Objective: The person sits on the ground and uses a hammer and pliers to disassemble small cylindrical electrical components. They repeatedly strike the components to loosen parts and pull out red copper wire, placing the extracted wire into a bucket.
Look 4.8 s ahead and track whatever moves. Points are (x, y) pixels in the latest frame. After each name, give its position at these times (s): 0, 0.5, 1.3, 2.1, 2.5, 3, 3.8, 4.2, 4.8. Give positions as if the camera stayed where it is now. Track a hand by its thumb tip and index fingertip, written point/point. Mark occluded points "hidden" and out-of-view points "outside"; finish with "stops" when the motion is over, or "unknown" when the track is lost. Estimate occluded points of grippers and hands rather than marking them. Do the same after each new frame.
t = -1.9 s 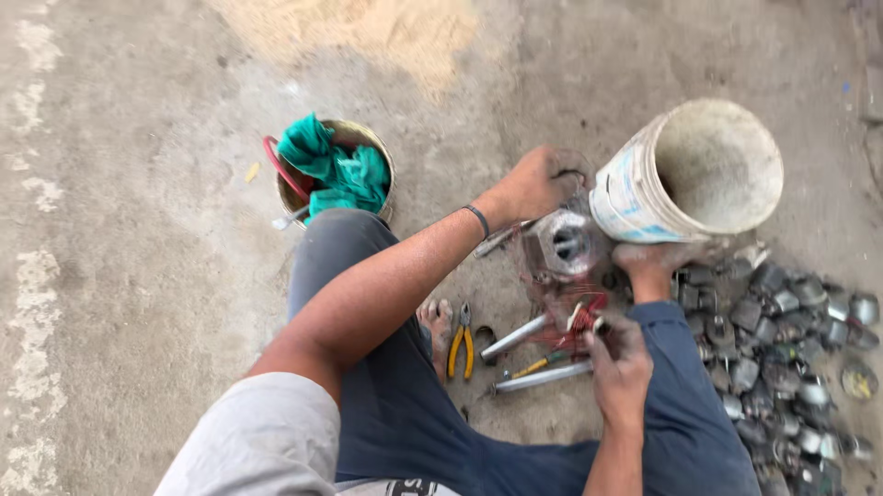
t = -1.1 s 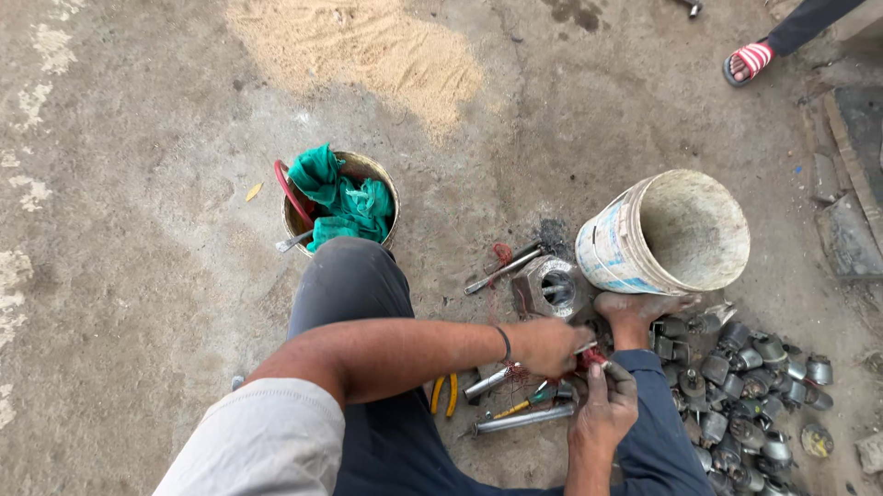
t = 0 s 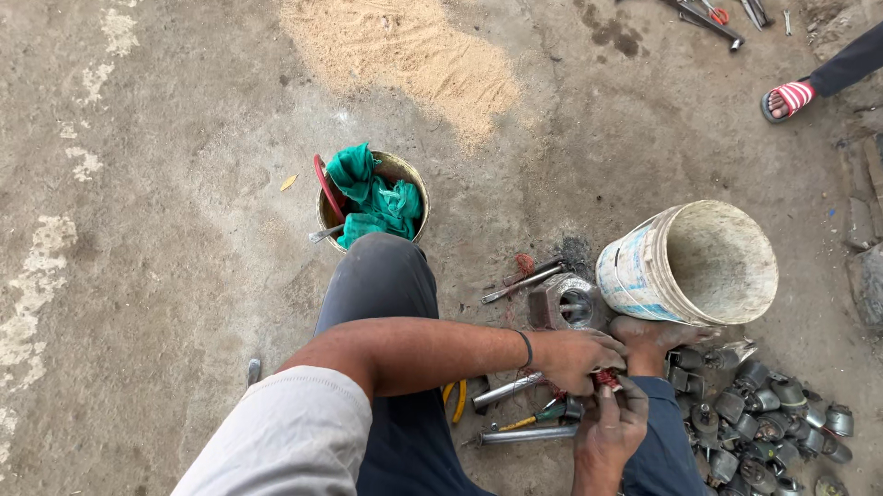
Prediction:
small spool wound with red copper wire: (604, 379) (616, 382) (631, 387) (608, 367) (607, 373) (605, 359) (602, 334) (593, 343) hidden
tangle of red copper wire: (541, 383) (549, 381) (562, 378) (552, 382) (558, 374) (567, 364) (556, 369) (540, 378) hidden
left hand: (593, 393)/(630, 364) (594, 394)/(590, 381) (588, 388)/(587, 374) (609, 388)/(611, 363) (614, 400)/(598, 361) (629, 331)/(611, 337) (624, 320)/(591, 316) (615, 322)/(588, 319) (607, 353)/(598, 349)
right hand: (606, 387)/(617, 378) (625, 392)/(636, 385) (638, 396)/(651, 389) (601, 385)/(612, 376) (582, 381)/(592, 377) (587, 385)/(600, 370) (595, 385)/(611, 386) (577, 359)/(584, 363) (599, 366)/(611, 360)

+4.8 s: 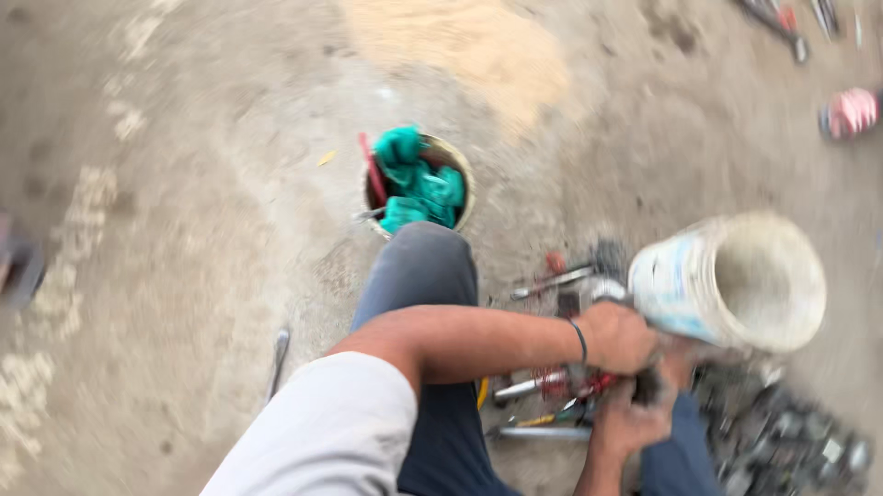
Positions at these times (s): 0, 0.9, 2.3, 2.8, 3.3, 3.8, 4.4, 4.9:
tangle of red copper wire: hidden hidden (631, 350) (611, 346) (592, 351) hidden hidden (596, 325)
left hand: (644, 359)/(633, 354) (697, 391)/(675, 375) (691, 302)/(654, 298) (678, 332)/(680, 315) (670, 337)/(658, 331) (652, 308)/(631, 298) (646, 266)/(620, 265) (635, 256)/(604, 265)
right hand: (633, 371)/(646, 367) (699, 401)/(684, 413) (644, 348)/(662, 343) (641, 347)/(644, 338) (659, 357)/(656, 358) (635, 359)/(630, 339) (641, 407)/(630, 393) (691, 341)/(733, 310)

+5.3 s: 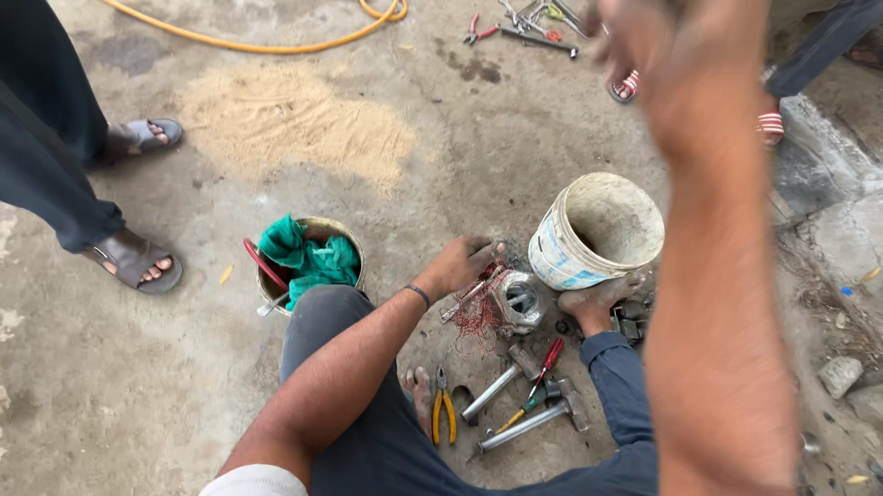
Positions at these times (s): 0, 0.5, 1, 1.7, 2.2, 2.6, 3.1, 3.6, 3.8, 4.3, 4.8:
small spool wound with red copper wire: hidden (519, 340) (522, 330) (522, 336) (509, 323) (517, 327) (516, 332) (525, 336) (529, 338) (510, 294) (514, 297)
tangle of red copper wire: (477, 311) (477, 373) (485, 357) (485, 379) (495, 361) (499, 364) (492, 368) (497, 367) (495, 374) (494, 352) (499, 346)
left hand: (503, 247)/(486, 261) (547, 326)/(538, 323) (545, 313)/(535, 317) (543, 314)/(539, 325) (525, 307)/(505, 315) (539, 312)/(512, 319) (530, 313)/(503, 311) (538, 332)/(507, 319) (545, 325)/(515, 315) (516, 269)/(499, 276) (545, 316)/(524, 284)
right hand: (608, 21)/(610, 21) (512, 356)/(508, 340) (517, 345)/(519, 339) (520, 355)/(510, 336) (534, 354)/(533, 356) (519, 352)/(529, 349) (506, 352)/(516, 346) (519, 352)/(525, 351) (545, 348)/(554, 351) (544, 357)/(535, 349) (519, 344)/(542, 335)

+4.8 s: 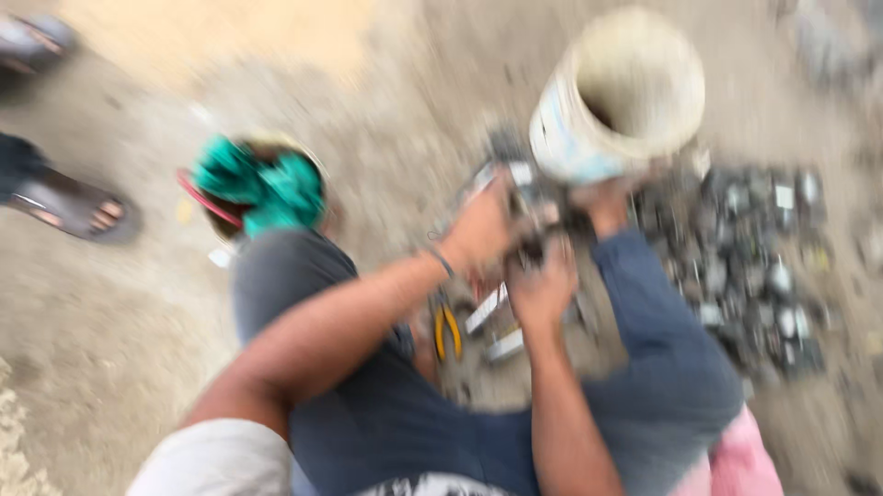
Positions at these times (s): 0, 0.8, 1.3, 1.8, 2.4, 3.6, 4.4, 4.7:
small spool wound with red copper wire: (509, 195) (516, 201) hidden hidden (514, 201) (522, 191) (535, 200) (541, 204)
tangle of red copper wire: (496, 251) (504, 238) (498, 270) (489, 280) (510, 247) (506, 248) (502, 277) (521, 253)
left hand: (547, 216)/(521, 177) (528, 158)/(496, 147) (553, 214)/(511, 187) (556, 243)/(539, 215) (525, 166)/(494, 160) (529, 171)/(498, 170) (553, 229)/(516, 212) (548, 194)/(530, 186)
right hand: (518, 248)/(545, 236) (548, 239)/(545, 225) (524, 244)/(537, 240) (563, 239)/(562, 230) (571, 247)/(571, 234) (552, 260)/(543, 251) (538, 251)/(546, 242) (567, 263)/(555, 254)

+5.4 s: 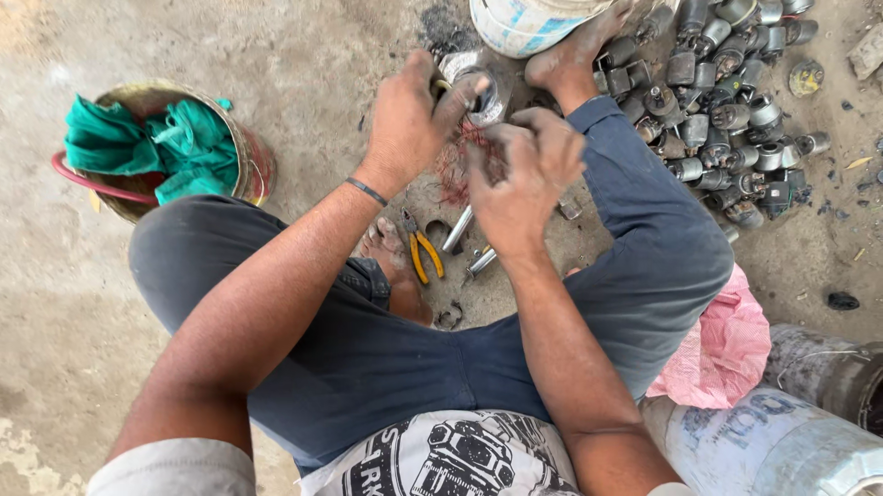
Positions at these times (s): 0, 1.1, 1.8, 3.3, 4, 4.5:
small spool wound with red copper wire: hidden (457, 80) hidden (442, 77) (454, 89) (462, 97)
tangle of red copper wire: (462, 161) (482, 150) (457, 193) (455, 155) (485, 184) (460, 160)
left hand: (484, 86)/(431, 89) (466, 55)/(432, 54) (501, 124)/(466, 101) (440, 41)/(404, 52) (505, 127)/(476, 107) (467, 66)/(422, 73)
right hand: (474, 148)/(493, 134) (532, 139)/(522, 130) (498, 140)/(503, 136) (522, 134)/(517, 119) (542, 136)/(532, 120) (502, 160)/(502, 126)

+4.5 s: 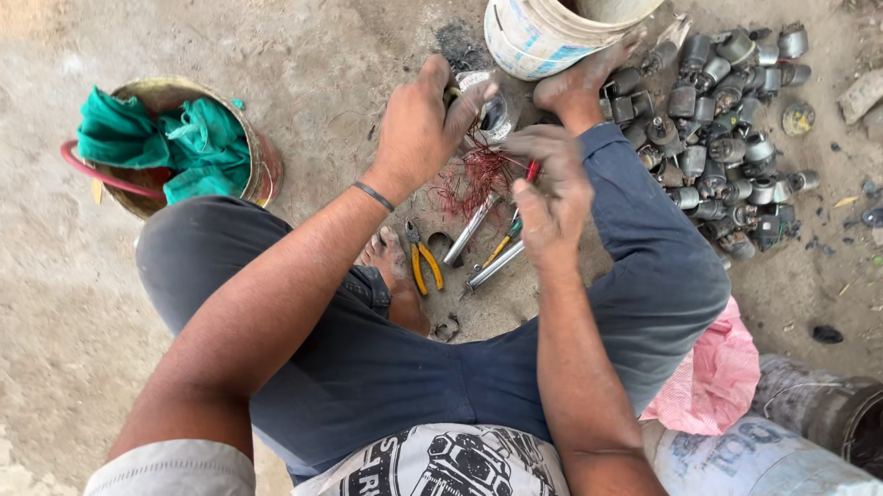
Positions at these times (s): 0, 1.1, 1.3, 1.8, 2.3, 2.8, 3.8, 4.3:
small spool wound with red copper wire: (479, 116) (478, 128) (476, 120) (472, 97) (465, 92) (459, 87) (486, 102) (473, 127)
tangle of red copper wire: (475, 176) (469, 177) (471, 188) (487, 167) (480, 191) (469, 157) (488, 162) (472, 170)
left hand: (487, 87)/(441, 90) (492, 93)/(447, 95) (505, 119)/(464, 107) (476, 67)/(447, 72) (513, 123)/(471, 109) (467, 54)/(435, 68) (498, 91)/(465, 89) (486, 99)/(446, 108)
right hand: (515, 178)/(517, 146) (495, 157)/(504, 151) (482, 162)/(489, 156) (548, 156)/(539, 140) (494, 161)/(505, 159) (545, 152)/(543, 135) (531, 155)/(524, 149) (471, 158)/(488, 152)

